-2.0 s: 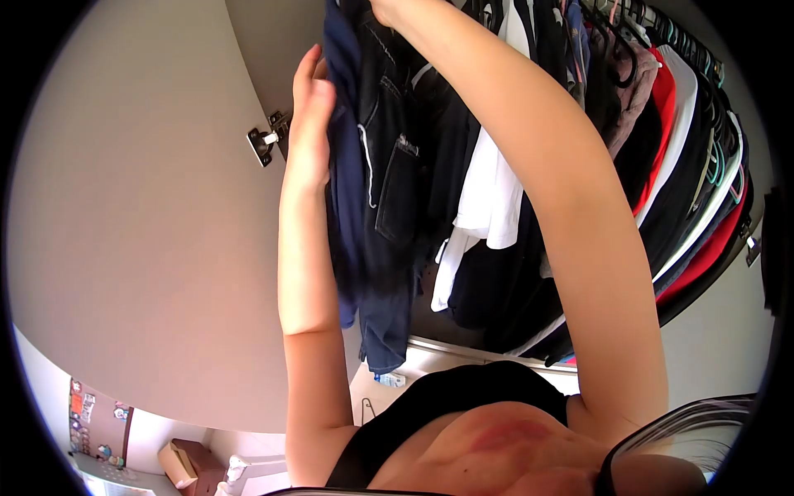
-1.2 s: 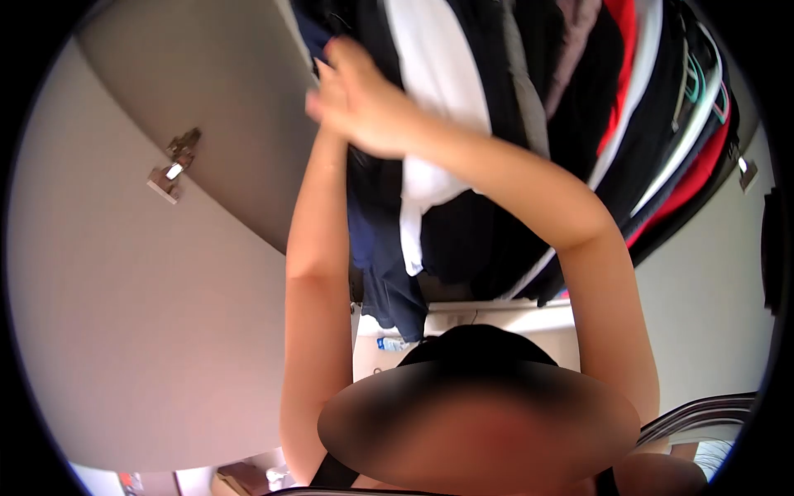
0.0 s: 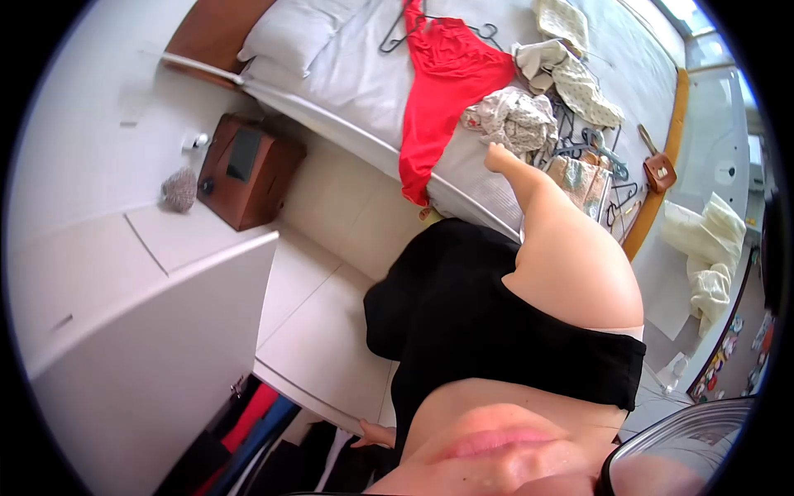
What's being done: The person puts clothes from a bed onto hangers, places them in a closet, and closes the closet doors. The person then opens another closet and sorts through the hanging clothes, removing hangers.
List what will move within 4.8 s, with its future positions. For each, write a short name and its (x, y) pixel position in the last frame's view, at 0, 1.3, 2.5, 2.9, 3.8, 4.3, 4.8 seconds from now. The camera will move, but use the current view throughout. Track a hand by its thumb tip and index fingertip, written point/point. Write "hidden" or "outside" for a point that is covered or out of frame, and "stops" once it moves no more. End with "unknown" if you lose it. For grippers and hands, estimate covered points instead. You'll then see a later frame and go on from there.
red top on a black hanger: (444, 87) (436, 82) outside outside outside hidden hidden
left hand: (361, 421)/(349, 444) (349, 359)/(319, 368) (341, 311)/(310, 318) (308, 317)/(279, 328) outside outside outside
right hand: (488, 158)/(492, 150) (451, 126)/(459, 125) unknown

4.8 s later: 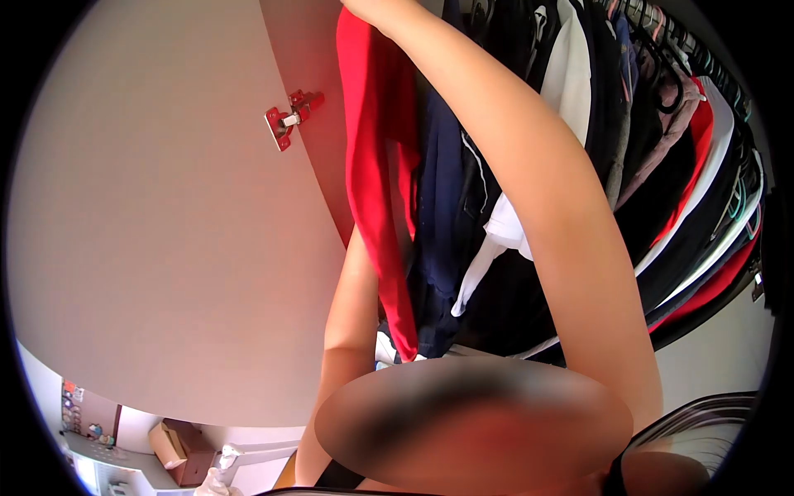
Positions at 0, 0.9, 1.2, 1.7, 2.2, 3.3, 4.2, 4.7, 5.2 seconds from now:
red top on a black hanger: (376, 155) (400, 243) (401, 248) (433, 226) (425, 237) (425, 237) (425, 237) (425, 237) hidden
first closet's left white door: (161, 236) (161, 236) (161, 236) (161, 236) (161, 236) (161, 236) (296, 354) (353, 423) (440, 425)
first closet's right white door: (717, 353) (717, 353) (717, 353) (717, 353) (717, 353) (717, 353) (717, 353) (638, 418) (587, 405)
navy blue garment: (439, 186) (439, 186) (452, 201) (437, 229) (456, 237) (456, 237) hidden hidden hidden
dark denim garment with white stitching: (469, 186) (429, 306) (463, 255) (466, 237) (466, 237) hidden hidden hidden hidden
left hand: (378, 153)/(367, 141) (413, 270)/(389, 248) (405, 282)/(376, 260) (432, 247)/(431, 239) (408, 327)/(403, 313) (469, 354)/(485, 342) (287, 412)/(292, 402) (362, 441)/(348, 436) (483, 395)/(465, 387)
right hand: outside (439, 289)/(435, 287) (455, 255)/(455, 255) (428, 288)/(426, 280) (517, 373)/(521, 366) (567, 313)/(580, 301) (562, 465)/(557, 457) (572, 473)/(569, 467) (517, 443)/(510, 439)

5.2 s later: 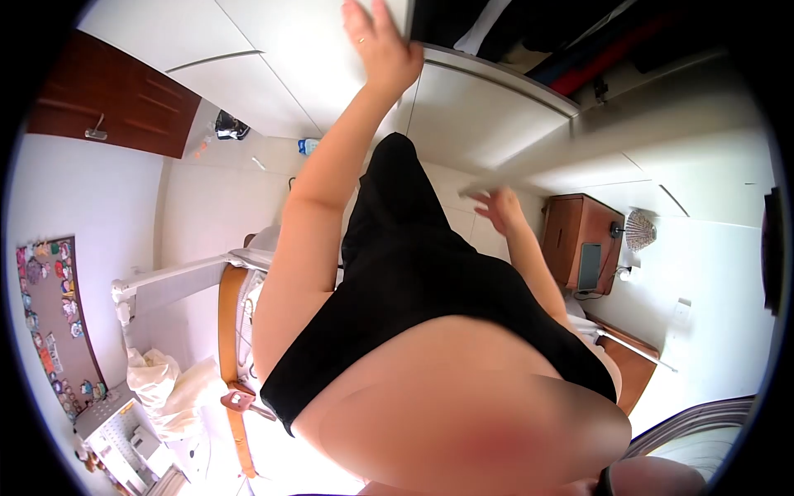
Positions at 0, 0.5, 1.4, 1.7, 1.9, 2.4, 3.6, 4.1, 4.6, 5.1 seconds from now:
first closet's left white door: (310, 25) outside outside stops
first closet's right white door: (595, 136) (571, 64) outside stops
second closet's left white door: hidden hidden hidden hidden hidden (619, 131) (619, 131) (619, 131) (706, 63) hidden
left hand: (418, 37)/outside (451, 11)/outside (456, 9)/outside (457, 11)/outside (456, 11)/outside (455, 11)/outside (460, 12)/outside (459, 6)/outside outside unknown
right hand: (499, 173)/(484, 174) (489, 31)/(471, 46) (515, 354)/(515, 350) (506, 347)/(505, 343) (523, 315)/(520, 309) (497, 336)/(494, 332) (479, 334)/(476, 329) (547, 317)/(544, 314) (743, 193)/(741, 196) (752, 194)/(744, 194)

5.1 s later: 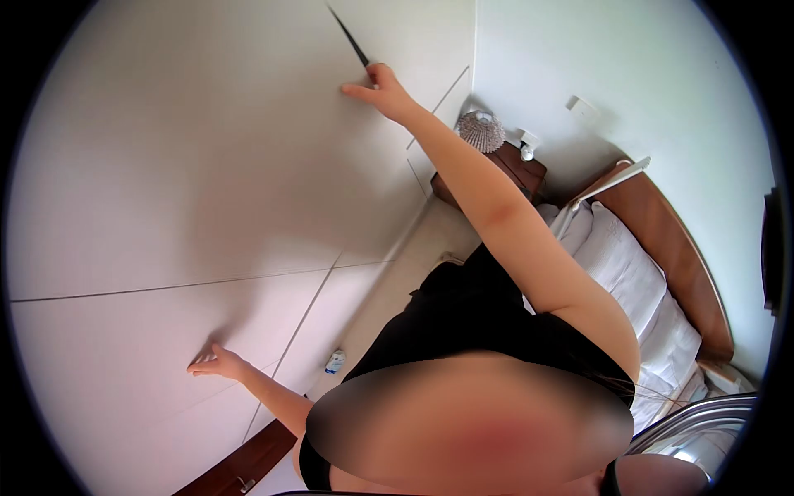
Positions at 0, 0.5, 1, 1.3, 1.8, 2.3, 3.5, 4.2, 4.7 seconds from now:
second closet's left white door: (198, 149) (277, 162) (309, 375) (335, 386) (311, 393) (283, 373) hidden hidden hidden
second closet's right white door: (416, 37) (416, 37) (416, 37) (397, 19) (440, 27) (555, 36) hidden hidden hidden
left hand: (210, 347)/(188, 367) (421, 242)/(380, 229) (464, 323)/(441, 339) (451, 352)/(432, 365) (429, 389)/(415, 400) (413, 409)/(390, 419) (234, 283)/(209, 294) unknown
right hand: (347, 89)/(368, 71) (456, 178)/(445, 157) (454, 233)/(449, 231) (376, 112)/(368, 109) (456, 138)/(455, 137) (574, 116)/(588, 112) (588, 84)/(597, 88) (564, 94)/(570, 107) unknown

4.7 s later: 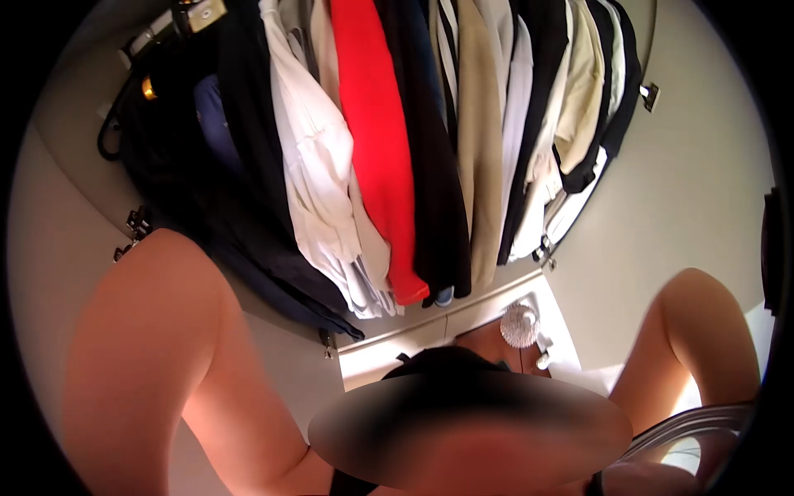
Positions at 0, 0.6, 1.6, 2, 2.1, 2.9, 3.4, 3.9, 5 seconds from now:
cream long-sleeved top: (578, 99) (578, 99) (578, 99) (578, 99) (576, 124) (571, 115) (568, 105) (564, 96) (574, 107)
black long-sleeved top: (591, 143) (591, 143) (591, 143) (591, 143) (591, 143) (591, 143) (596, 92) (596, 60) (578, 57)

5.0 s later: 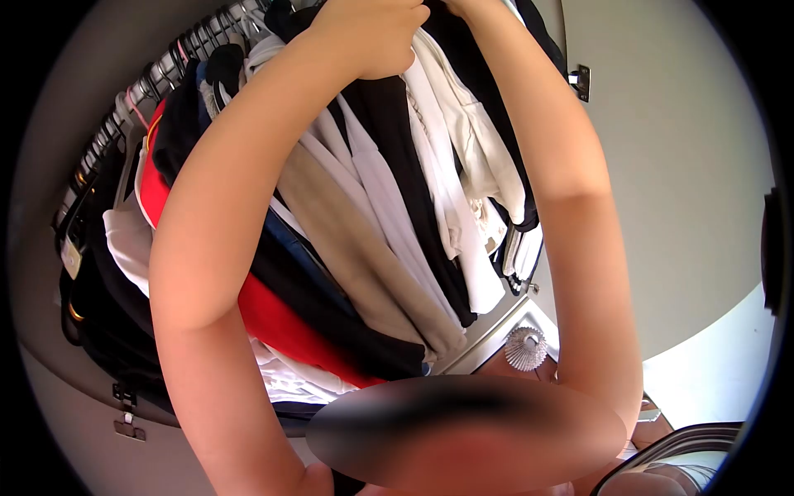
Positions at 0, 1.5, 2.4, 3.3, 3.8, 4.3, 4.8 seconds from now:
cream long-sleeved top: (478, 136) (478, 136) (478, 136) (478, 136) (490, 161) (492, 149) (502, 150)
black long-sleeved top: (478, 74) (560, 146) (513, 111) (526, 105) (572, 113) (564, 129) (568, 163)
left hand: (401, 45)/(405, 21) (417, 50)/(428, 46) (431, 61)/(435, 49) (425, 54)/(438, 46) (411, 74)/(422, 35) (405, 80)/(440, 48) (395, 82)/(391, 70)
right hand: outside (563, 387)/(573, 381) (491, 36)/(517, 19) (468, 37)/(497, 12) (449, 45)/(441, 12) (464, 14)/outside (479, 12)/outside

